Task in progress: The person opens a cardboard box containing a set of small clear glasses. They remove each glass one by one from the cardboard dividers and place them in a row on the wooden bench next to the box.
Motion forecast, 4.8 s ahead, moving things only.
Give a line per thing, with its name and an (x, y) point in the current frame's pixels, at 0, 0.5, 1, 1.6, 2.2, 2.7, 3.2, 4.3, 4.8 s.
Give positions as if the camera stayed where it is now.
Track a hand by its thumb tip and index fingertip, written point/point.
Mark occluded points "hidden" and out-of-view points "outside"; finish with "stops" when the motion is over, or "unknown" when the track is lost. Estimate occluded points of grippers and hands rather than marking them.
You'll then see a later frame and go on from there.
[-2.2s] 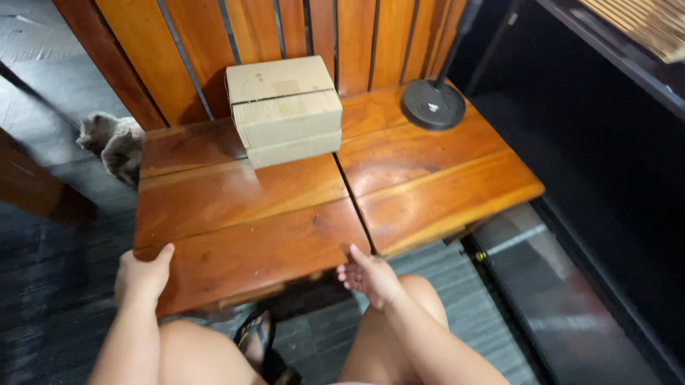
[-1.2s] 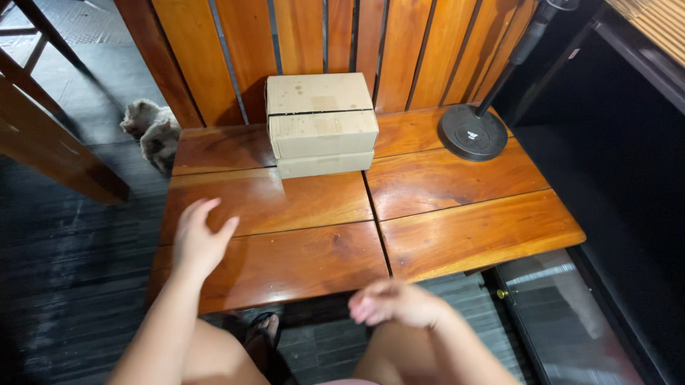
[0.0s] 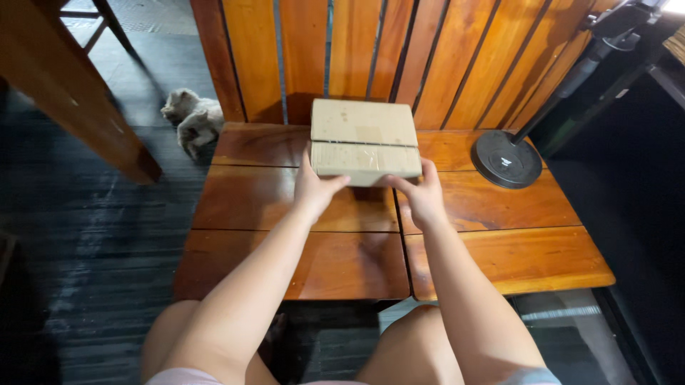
cardboard box with dividers: (365, 142) (366, 192) (363, 232) (361, 234) (360, 236) (360, 233) (359, 236) stops
left hand: (352, 188)/(309, 150) (350, 224)/(309, 203) (340, 267)/(305, 243) (346, 280)/(303, 244) (331, 215)/(327, 199) (307, 171)/(325, 181) (321, 170)/(330, 174) (305, 231)/(307, 212) (336, 282)/(302, 254)
right hand: (386, 183)/(411, 164) (425, 219)/(421, 218) (419, 259)/(415, 255) (415, 262)/(416, 252) (418, 261)/(417, 255) (402, 270)/(415, 251) (394, 290)/(412, 259) (394, 282)/(419, 249) (399, 287)/(420, 262)

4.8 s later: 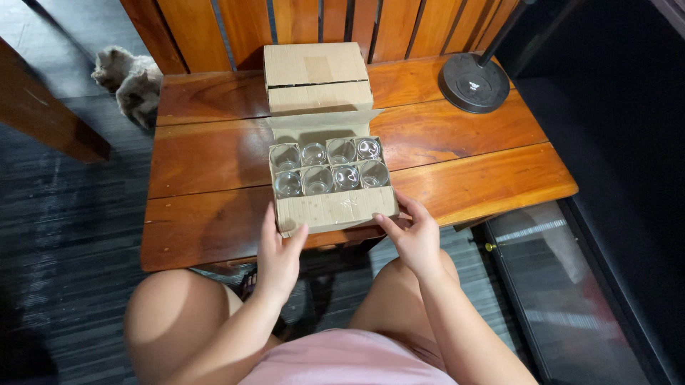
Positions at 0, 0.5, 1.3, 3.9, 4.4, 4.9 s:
left hand: (313, 228)/(275, 207) (293, 230)/(277, 207) (278, 248)/(284, 226) outside outside (233, 362)/(238, 330)
right hand: (378, 225)/(397, 198) (401, 207)/(399, 195) (412, 232)/(397, 216) unknown

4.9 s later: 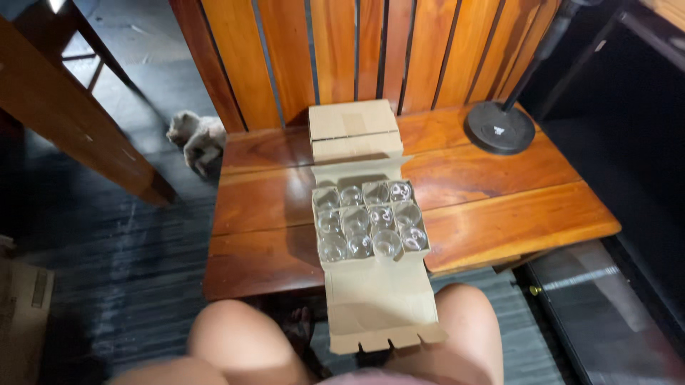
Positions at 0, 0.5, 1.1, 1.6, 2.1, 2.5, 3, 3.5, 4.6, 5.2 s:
small clear glass: (414, 238) (414, 238) (414, 238) (414, 238) (417, 239) (416, 239) (414, 237) (414, 235) (459, 222) (495, 220)
left hand: (287, 368)/(290, 343) (400, 272)/(410, 243) (408, 267)/(411, 222) (401, 269)/(411, 222) (402, 268)/(412, 221) (405, 267)/(412, 220) (404, 268)/(409, 219) (404, 269)/(408, 220) (432, 240)/(429, 211) (494, 230)/(477, 223)

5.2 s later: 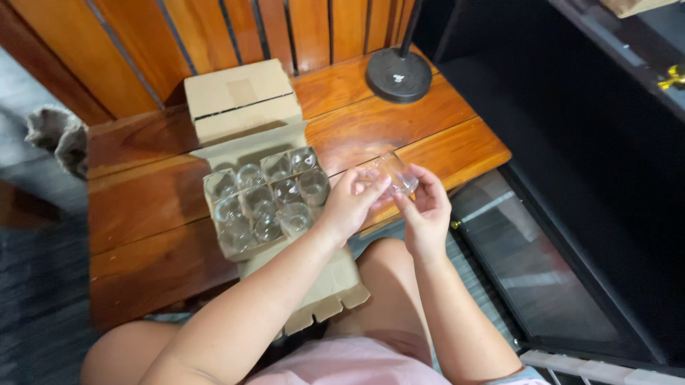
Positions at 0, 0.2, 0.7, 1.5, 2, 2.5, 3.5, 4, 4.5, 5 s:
small clear glass: (394, 174) (404, 172) (430, 142) (447, 97) stops
left hand: (395, 185)/(383, 180) (412, 187)/(395, 170) (441, 156)/(430, 133) (463, 105)/(449, 91) (464, 108)/(447, 95) (420, 146)/(421, 132) (303, 237)/(293, 205) (300, 238)/(289, 210) stops
right hand: (394, 199)/(415, 173) (402, 194)/(425, 172) (426, 160)/(448, 142) (438, 103)/(460, 90) (437, 100)/(462, 85) (439, 126)/(449, 118) (307, 236)/(307, 202) stops

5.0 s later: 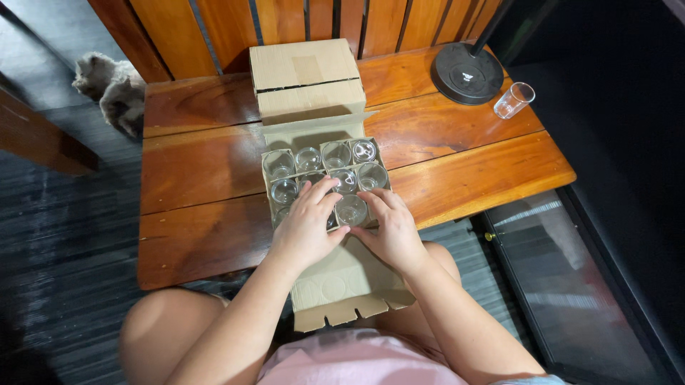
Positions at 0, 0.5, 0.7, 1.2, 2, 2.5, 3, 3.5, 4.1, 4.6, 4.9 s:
small clear glass: (351, 211) (351, 211) (351, 211) (351, 211) (351, 211) (351, 211) (351, 211) (353, 210) (428, 174) (487, 130) (498, 116)
left hand: (347, 237)/(339, 205) (348, 237)/(340, 205) (347, 237)/(340, 206) (347, 237)/(340, 206) (347, 239)/(340, 205) (344, 240)/(339, 205) (345, 239)/(339, 206) (351, 237)/(344, 203) (420, 201)/(426, 158) (489, 152)/(476, 124) (499, 138)/(486, 117)
right hand: (354, 236)/(361, 198) (354, 237)/(361, 200) (355, 238)/(361, 200) (355, 239)/(361, 201) (355, 239)/(362, 201) (356, 239)/(361, 202) (357, 240)/(361, 202) (357, 237)/(366, 201) (412, 197)/(441, 167) (472, 150)/(501, 131) (483, 136)/(512, 117)

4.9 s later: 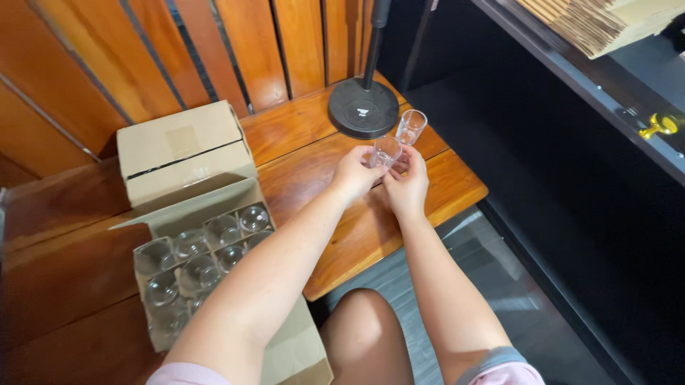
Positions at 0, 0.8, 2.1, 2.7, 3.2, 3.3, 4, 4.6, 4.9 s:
small clear glass: (384, 153) (387, 135) (362, 149) stops
left hand: (394, 172)/(381, 152) (406, 157)/(387, 138) (198, 328)/(192, 302) (209, 326)/(200, 297) stops
right hand: (381, 172)/(403, 149) (379, 147)/(401, 141) (224, 308)/(217, 293) (223, 321)/(216, 294) (223, 321)/(215, 293) (223, 321)/(216, 293) (222, 322)/(218, 293) stops

